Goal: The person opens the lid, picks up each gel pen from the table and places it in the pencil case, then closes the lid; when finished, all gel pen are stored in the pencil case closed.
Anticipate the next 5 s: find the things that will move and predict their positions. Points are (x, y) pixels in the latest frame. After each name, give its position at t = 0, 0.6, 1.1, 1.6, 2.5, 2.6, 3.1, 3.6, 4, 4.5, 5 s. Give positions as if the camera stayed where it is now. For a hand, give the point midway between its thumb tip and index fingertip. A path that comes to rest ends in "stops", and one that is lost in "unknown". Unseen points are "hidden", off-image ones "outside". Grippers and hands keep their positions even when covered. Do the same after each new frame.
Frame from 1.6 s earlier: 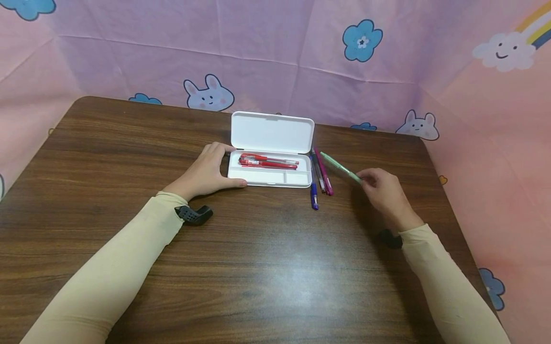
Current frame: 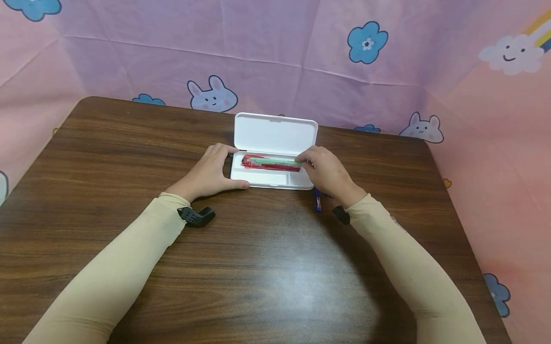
magenta gel pen: (327, 174) (327, 174) (327, 174) (327, 174) (327, 172) (328, 171) (331, 169) (336, 170) (342, 172) (334, 158) (286, 157)
right hand: (291, 163) (282, 166) (287, 167) (328, 172) (325, 186) (327, 186) (332, 186) (342, 184) (352, 182) (345, 168) (301, 163)

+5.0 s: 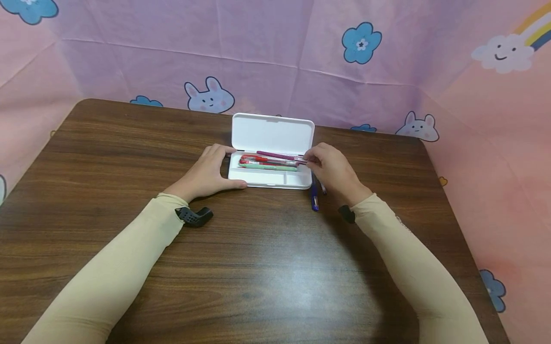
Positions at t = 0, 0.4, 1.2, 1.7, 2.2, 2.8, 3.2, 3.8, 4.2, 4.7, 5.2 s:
magenta gel pen: (282, 157) (271, 159) stops
black gel pen: (318, 172) (318, 172) (318, 172) (318, 172) (318, 172) (319, 170) (322, 170) (328, 169) (337, 157) (318, 146) (279, 155)
right hand: (298, 163) (286, 162) (291, 164) (317, 159) (314, 171) (315, 175) (320, 178) (330, 176) (347, 166) (333, 156) (296, 159)

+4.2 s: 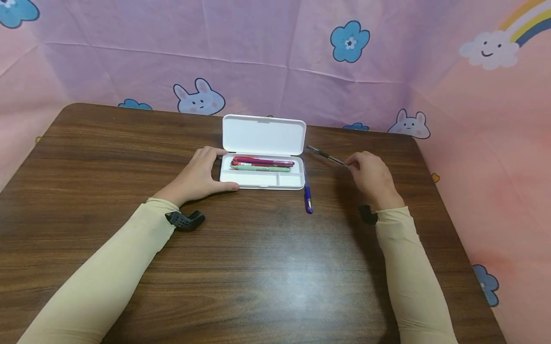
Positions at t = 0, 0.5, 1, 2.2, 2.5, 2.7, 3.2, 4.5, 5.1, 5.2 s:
black gel pen: (329, 157) (309, 146) (271, 155) (261, 163) stops
blue gel pen: (307, 189) (307, 189) (307, 189) (307, 189) (307, 189) (307, 189) (306, 190) (327, 184) (335, 177) (335, 173)
right hand: (339, 166) (325, 155) (288, 160) (280, 164) (294, 170) (299, 179) (300, 190) (334, 193) (346, 185) (346, 181)

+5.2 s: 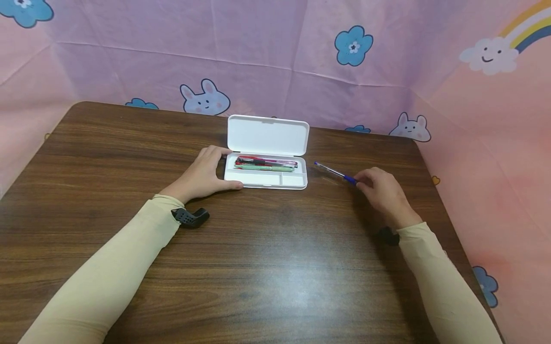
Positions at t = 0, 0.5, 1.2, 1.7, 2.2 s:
blue gel pen: (337, 174) (306, 157) (267, 157) stops
right hand: (348, 182) (317, 165) (279, 157) (279, 158) (295, 160)

